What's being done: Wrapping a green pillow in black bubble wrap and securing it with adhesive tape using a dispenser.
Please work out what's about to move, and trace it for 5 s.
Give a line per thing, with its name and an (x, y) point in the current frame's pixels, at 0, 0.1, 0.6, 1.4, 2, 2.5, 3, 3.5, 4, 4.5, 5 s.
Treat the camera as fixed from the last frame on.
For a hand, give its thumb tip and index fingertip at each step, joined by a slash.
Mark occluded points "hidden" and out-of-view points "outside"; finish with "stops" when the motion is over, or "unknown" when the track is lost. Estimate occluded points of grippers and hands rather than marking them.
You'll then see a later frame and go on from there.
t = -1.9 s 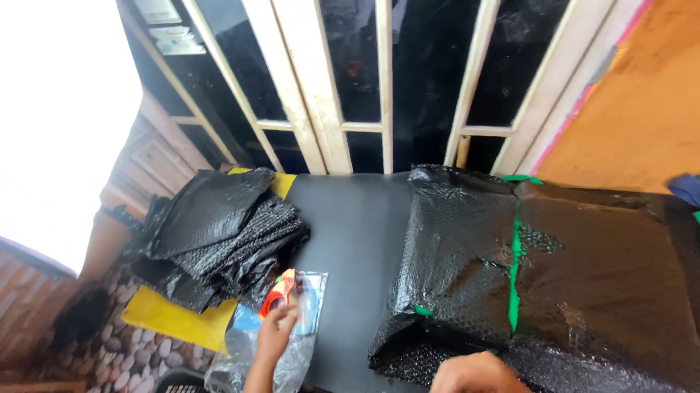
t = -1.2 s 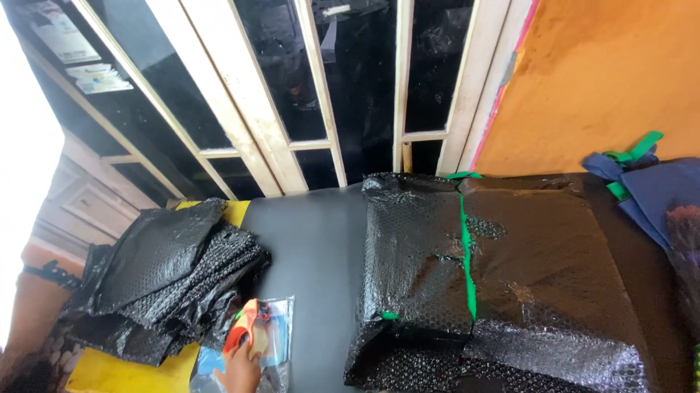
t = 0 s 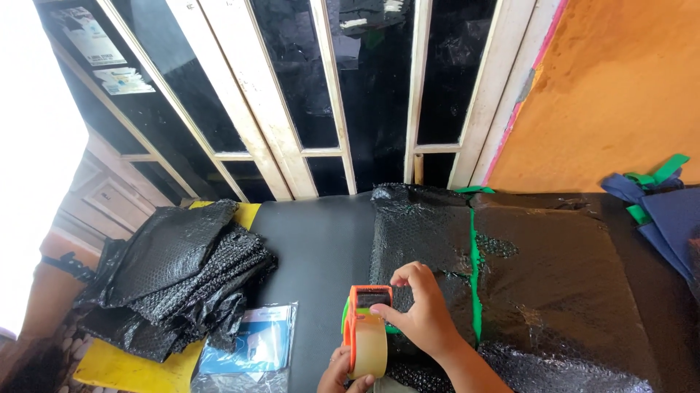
orange tape dispenser with tape roll: (366, 333) (366, 332) (363, 328) (373, 354) (382, 359) (384, 364) (382, 367) (388, 368) (389, 378) (366, 368) (271, 328)
strip of clear tape: hidden hidden hidden hidden hidden (437, 318) (427, 310) (420, 322) (414, 332) (405, 377) (505, 283)
left hand: (374, 375)/(369, 351) (374, 374)/(366, 350) (372, 368)/(362, 352) (378, 379)/(387, 353) (380, 384)/(383, 356) (379, 392)/(370, 388) (368, 392)/(378, 382) (376, 392)/(370, 392) outside (349, 391)/(342, 378) (295, 337)/(284, 331)
right hand: (374, 306)/(394, 287) (372, 306)/(377, 285) (377, 305)/(383, 305) (387, 327)/(396, 330) (397, 330)/(408, 334) (447, 298)/(454, 302) (434, 292)/(449, 295) (402, 328)/(421, 339) (411, 319)/(422, 320) (408, 378)/(417, 379) (491, 321)/(508, 294)

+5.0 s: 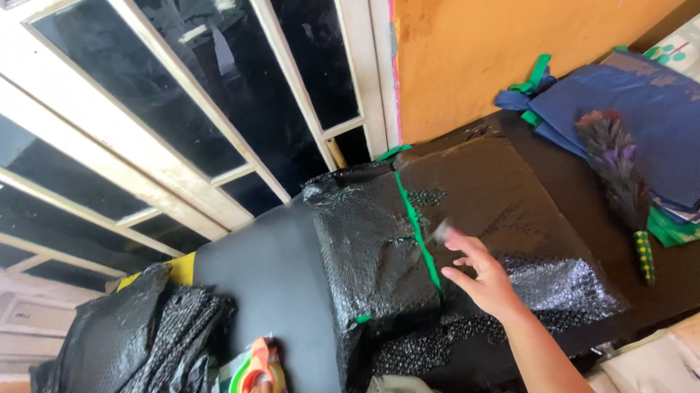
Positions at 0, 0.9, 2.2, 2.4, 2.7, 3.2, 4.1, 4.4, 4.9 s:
green pillow in black bubble wrap: (437, 246) (437, 232) (434, 242) (434, 242) (435, 244) (437, 240) (451, 235) stops
strip of clear tape: (442, 233) (460, 194) (414, 236) (415, 238) (420, 230) (468, 206) (452, 261) (441, 268) (443, 263)
left hand: (284, 367)/(271, 367) (414, 255)/(407, 231) (407, 255)/(419, 238) (406, 257)/(419, 239) (404, 258)/(418, 240) (414, 248)/(418, 237) (407, 184)/(402, 165) (396, 213)/(398, 194) (409, 269)/(404, 245)
right hand: (443, 272)/(447, 241) (427, 249)/(448, 203) (419, 225)/(421, 225) (419, 224)/(424, 226) (421, 231)/(427, 233) (457, 241)/(462, 213) (453, 301)/(449, 264) (440, 309)/(436, 273) (460, 308)/(437, 272)

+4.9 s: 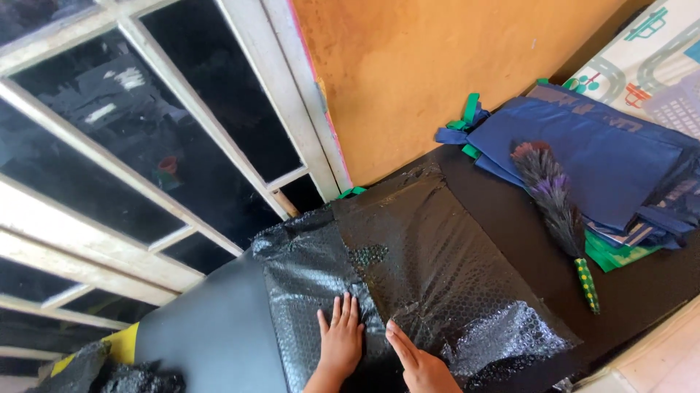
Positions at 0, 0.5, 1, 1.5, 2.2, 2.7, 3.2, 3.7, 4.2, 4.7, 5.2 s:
strip of clear tape: (392, 319) (387, 320) (386, 334) (395, 312) (372, 281) (366, 284) (360, 282) (356, 288) (355, 293) stops
left hand: (362, 325)/(355, 299) (373, 313)/(379, 286) (370, 307)/(370, 299) (364, 303)/(378, 293) (356, 286)/(354, 291) (352, 286)/(352, 287) (348, 287)/(344, 293) (344, 293)/(342, 299) (344, 294)/(343, 297) (346, 292)/(344, 297) (351, 291)/(329, 276)
right hand: (412, 368)/(385, 330) (401, 371)/(379, 337) (388, 359)/(394, 354) (416, 310)/(423, 308) (385, 276)/(387, 281) (377, 284)/(378, 280) (371, 296)/(367, 282) (373, 294)/(363, 278) (360, 318)/(361, 284) (353, 330)/(357, 287) (349, 332)/(358, 285)

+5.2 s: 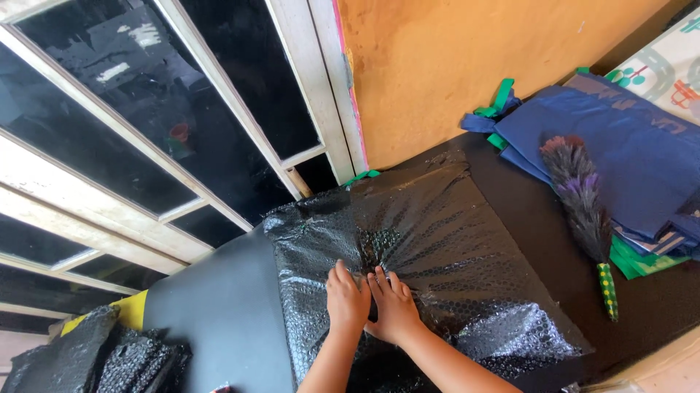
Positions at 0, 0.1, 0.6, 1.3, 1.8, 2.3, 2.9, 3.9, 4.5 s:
orange tape dispenser with tape roll: (223, 390) (223, 390) (223, 390) (223, 390) (223, 390) (223, 390) (223, 390) outside outside
green pillow in black bubble wrap: (402, 276) (405, 275) (409, 275) (398, 283) (343, 306) (344, 313) (342, 311) (342, 320) (342, 320)
strip of clear tape: (362, 278) (358, 280) (339, 289) (311, 302) stops
left hand: (362, 278)/(340, 262) (372, 277)/(361, 257) (385, 302)/(364, 276) (308, 356)/(290, 344) outside/(234, 391) outside outside outside outside
right hand: (359, 320)/(370, 274) (364, 323)/(370, 273) (360, 314)/(373, 272) (512, 265)/(515, 256) (445, 280)/(453, 260) outside outside/(357, 388) outside outside

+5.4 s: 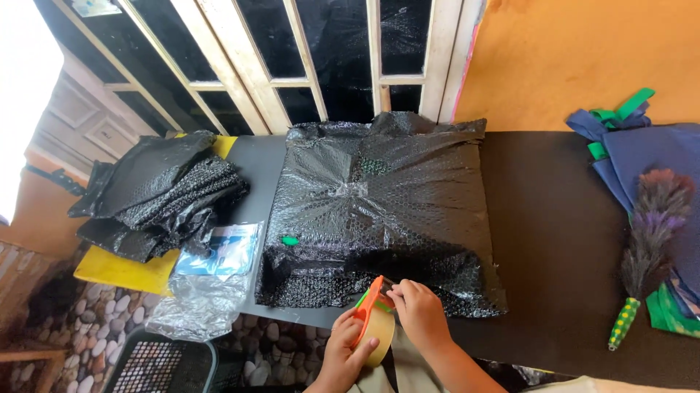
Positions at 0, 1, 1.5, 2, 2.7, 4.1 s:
orange tape dispenser with tape roll: (373, 323) (281, 338) (298, 354) (326, 357) (349, 313) (330, 325)
strip of clear tape: hidden (299, 321) (338, 322) (372, 345) (463, 359) (474, 364)
left hand: (377, 337)/(358, 344) (272, 369)/(265, 366) (276, 377)/(275, 372) (312, 384)/(293, 373) (332, 329)/(324, 335) (315, 347)/(312, 339)
right hand: (391, 294)/(400, 300) (322, 310)/(326, 315) (358, 306)/(367, 314) (372, 335)/(384, 336) (468, 354)/(466, 352) (359, 320)/(370, 302)

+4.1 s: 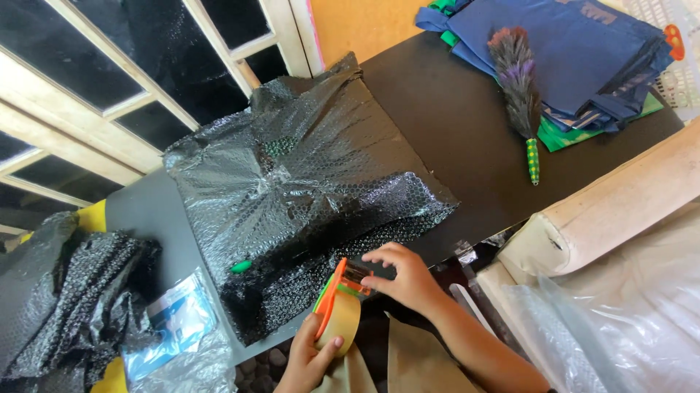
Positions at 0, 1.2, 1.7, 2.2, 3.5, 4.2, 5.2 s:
orange tape dispenser with tape roll: (340, 306) (361, 306) (367, 302) (355, 317) (368, 327) (386, 311) (405, 317)
left hand: (340, 334)/(332, 330) (376, 340)/(346, 343) (370, 329)/(346, 341) (356, 345)/(332, 352) (370, 353)/(341, 360) (385, 339)/(370, 335) (412, 347)/(387, 345)
right hand: (365, 282)/(364, 261) (387, 272)/(397, 272) (408, 244)/(419, 244) (377, 261)/(391, 261) (385, 288)/(399, 288) (407, 279)/(416, 281) (407, 274)/(426, 278)

